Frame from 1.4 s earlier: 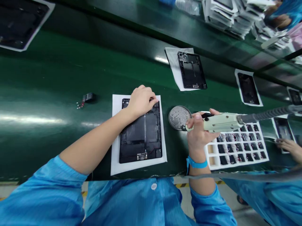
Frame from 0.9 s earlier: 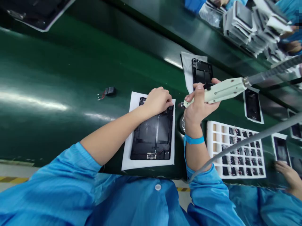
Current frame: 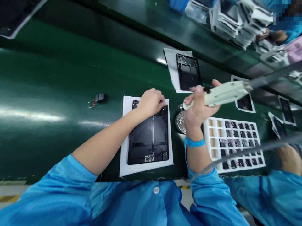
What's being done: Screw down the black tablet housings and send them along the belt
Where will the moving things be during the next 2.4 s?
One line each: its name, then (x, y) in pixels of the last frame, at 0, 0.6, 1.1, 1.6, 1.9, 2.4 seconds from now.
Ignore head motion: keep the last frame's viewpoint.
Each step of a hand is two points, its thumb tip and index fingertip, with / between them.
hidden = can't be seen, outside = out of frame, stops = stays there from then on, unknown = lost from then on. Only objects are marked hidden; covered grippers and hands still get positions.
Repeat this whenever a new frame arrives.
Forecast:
pale green electric screwdriver: (224, 94) (229, 128) (238, 130) (201, 86) (198, 86) (195, 87)
right hand: (197, 89)/(209, 84) (208, 119)/(222, 116) (215, 116)/(230, 113) (179, 82)/(190, 77) (177, 83)/(189, 78) (174, 83)/(186, 78)

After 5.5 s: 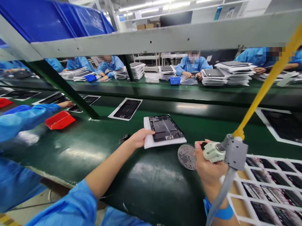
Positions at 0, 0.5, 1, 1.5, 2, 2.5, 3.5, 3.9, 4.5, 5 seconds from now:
pale green electric screwdriver: (213, 152) (214, 153) (215, 153) (215, 153) (215, 153) (221, 154) (217, 152) (190, 133) (186, 134) (220, 152)
black tablet housing on white sheet: (165, 128) (157, 180) stops
small black speaker module: hidden (127, 138) (128, 137) (162, 148) hidden hidden hidden hidden hidden hidden
left hand: (156, 134)/(157, 130) (138, 172)/(139, 165) (127, 140)/(128, 140) (165, 146)/(163, 148) (172, 148)/(170, 151) (174, 147)/(172, 150) stops
right hand: (194, 144)/(203, 143) (194, 144)/(204, 144) (194, 145)/(204, 144) (195, 145)/(204, 143) (194, 146)/(205, 142) (200, 146)/(211, 145) (196, 144)/(208, 141) (175, 131)/(184, 127) (171, 132)/(180, 128) (199, 143)/(212, 139)

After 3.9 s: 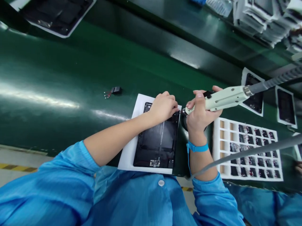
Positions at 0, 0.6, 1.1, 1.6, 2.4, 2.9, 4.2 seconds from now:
pale green electric screwdriver: (224, 99) (212, 98) (249, 127) (240, 124) (239, 124) (243, 124) (203, 96)
right hand: (200, 92)/(211, 88) (191, 92)/(201, 88) (227, 113)/(242, 111) (219, 113)/(235, 107) (217, 112)/(228, 109) (221, 112)/(235, 110) (187, 91)/(197, 87)

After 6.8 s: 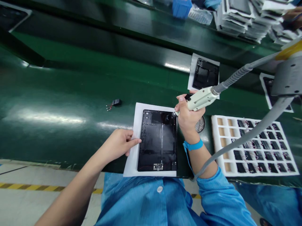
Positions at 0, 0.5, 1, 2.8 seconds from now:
pale green electric screwdriver: (201, 99) (195, 100) (206, 98) (218, 111)
black tablet housing on white sheet: (158, 140) (158, 140) (152, 140) (90, 39)
black tablet housing on white sheet: (206, 74) (206, 74) (206, 74) (193, 81)
left hand: (141, 140)/(132, 147) (142, 140)/(132, 147) (138, 133)/(133, 131) (177, 82)/(170, 71)
right hand: (181, 96)/(188, 93) (177, 96)/(182, 92) (191, 94)/(188, 93) (209, 109)/(215, 102)

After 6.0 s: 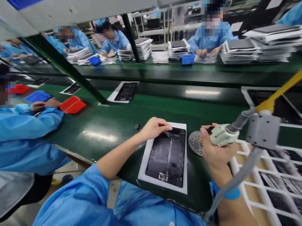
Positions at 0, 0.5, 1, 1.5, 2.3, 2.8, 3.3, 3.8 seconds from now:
pale green electric screwdriver: (222, 135) (229, 133) (228, 130) (225, 129) (207, 115) (202, 115) (223, 123) (221, 122)
left hand: (171, 127)/(170, 130) (185, 129)/(184, 132) (187, 130)/(186, 131) stops
right hand: (201, 128)/(210, 126) (206, 127)/(217, 125) (205, 122)/(218, 122) (203, 123)/(215, 122) (190, 112)/(200, 109) (185, 113)/(196, 110) (203, 118)/(216, 116) (202, 118)/(214, 117)

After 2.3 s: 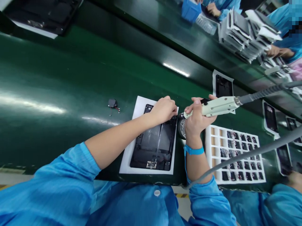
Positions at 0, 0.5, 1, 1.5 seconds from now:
pale green electric screwdriver: (217, 107) (212, 105) (230, 119) (225, 116)
right hand: (198, 98)/(207, 97) (192, 98)/(202, 97) (210, 109)/(222, 108) (206, 107)/(216, 108)

